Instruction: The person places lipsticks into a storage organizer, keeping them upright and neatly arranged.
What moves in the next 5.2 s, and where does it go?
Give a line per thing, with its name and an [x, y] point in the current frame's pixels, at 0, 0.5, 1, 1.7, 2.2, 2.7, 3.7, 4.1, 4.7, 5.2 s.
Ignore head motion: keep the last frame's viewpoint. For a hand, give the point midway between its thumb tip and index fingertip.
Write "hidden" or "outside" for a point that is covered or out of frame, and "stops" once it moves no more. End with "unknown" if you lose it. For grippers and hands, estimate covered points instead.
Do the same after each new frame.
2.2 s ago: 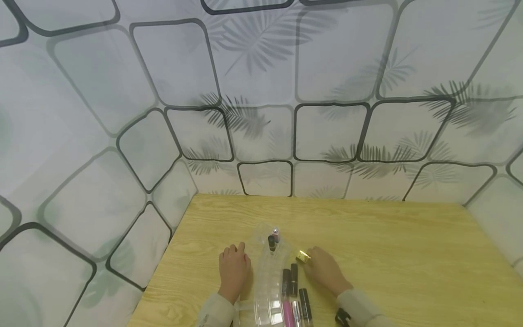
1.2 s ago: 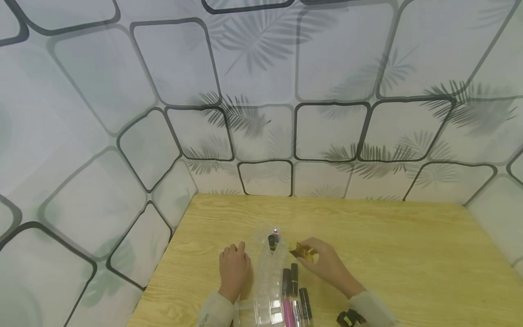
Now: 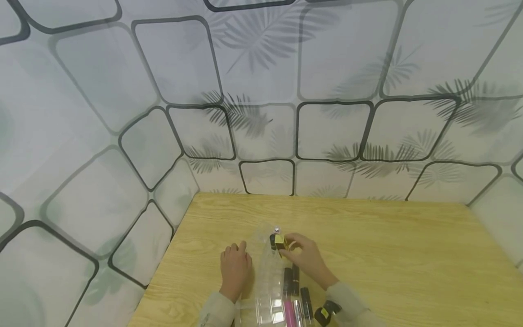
gold square lipstick: [279, 242] [278, 243] [271, 246] [270, 247] stops
right hand: [280, 245] [275, 246] [269, 249] [269, 251] [268, 251] [268, 252] [276, 252] [288, 256] [303, 276] [308, 297]

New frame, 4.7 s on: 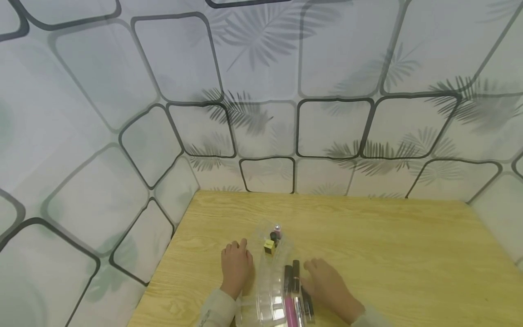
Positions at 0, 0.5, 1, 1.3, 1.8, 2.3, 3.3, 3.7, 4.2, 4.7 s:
black lipstick with clear end: [307, 302] [307, 302] [308, 299] [308, 297] [311, 293] [312, 284] [307, 262] [308, 257] stops
left hand: [246, 247] [246, 247] [246, 247] [246, 248] [246, 248] [246, 248] [246, 247] [246, 248] [246, 248] [256, 240]
right hand: [303, 274] [308, 294] [306, 298] [306, 297] [314, 294] [313, 286] [306, 264] [306, 260] stops

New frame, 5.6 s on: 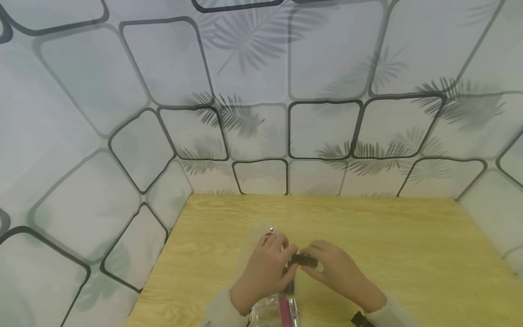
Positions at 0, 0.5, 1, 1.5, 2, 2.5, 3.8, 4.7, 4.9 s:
black lipstick with clear end: [304, 260] [301, 260] [294, 262] [297, 257] [286, 255] [273, 255] [264, 256] stops
left hand: [296, 258] [294, 265] [296, 266] [265, 255] [245, 248] [239, 247] [240, 252] stops
right hand: [301, 261] [301, 262] [296, 259] [294, 257] [285, 256] [272, 255] [262, 259] stops

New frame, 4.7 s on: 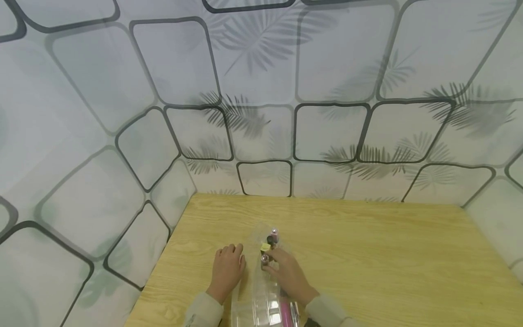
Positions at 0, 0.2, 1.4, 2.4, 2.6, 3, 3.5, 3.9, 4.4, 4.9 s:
right hand: [263, 263] [263, 263] [264, 263] [288, 269] [297, 274] [298, 275] [292, 277] [292, 276] [296, 275] [301, 275]

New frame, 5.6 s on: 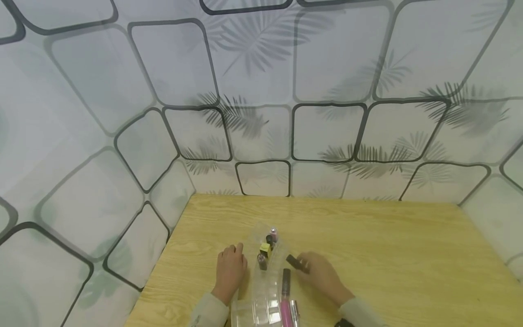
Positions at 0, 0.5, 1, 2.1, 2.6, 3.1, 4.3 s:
black lipstick with thin gold band: [297, 264] [293, 257] [292, 255] [265, 264] [261, 270] stops
right hand: [296, 268] [292, 261] [288, 258] [263, 267] [258, 272] stops

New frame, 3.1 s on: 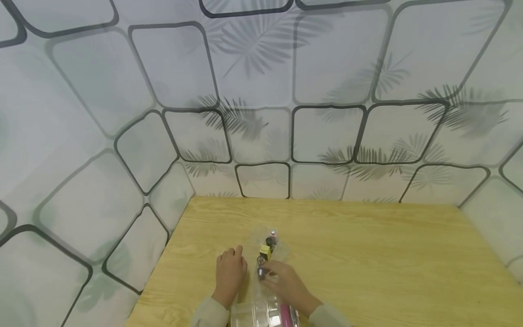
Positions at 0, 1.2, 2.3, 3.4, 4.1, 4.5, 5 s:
right hand: [260, 276] [259, 277] [261, 275] [284, 277] [294, 299] [297, 313] [295, 312]

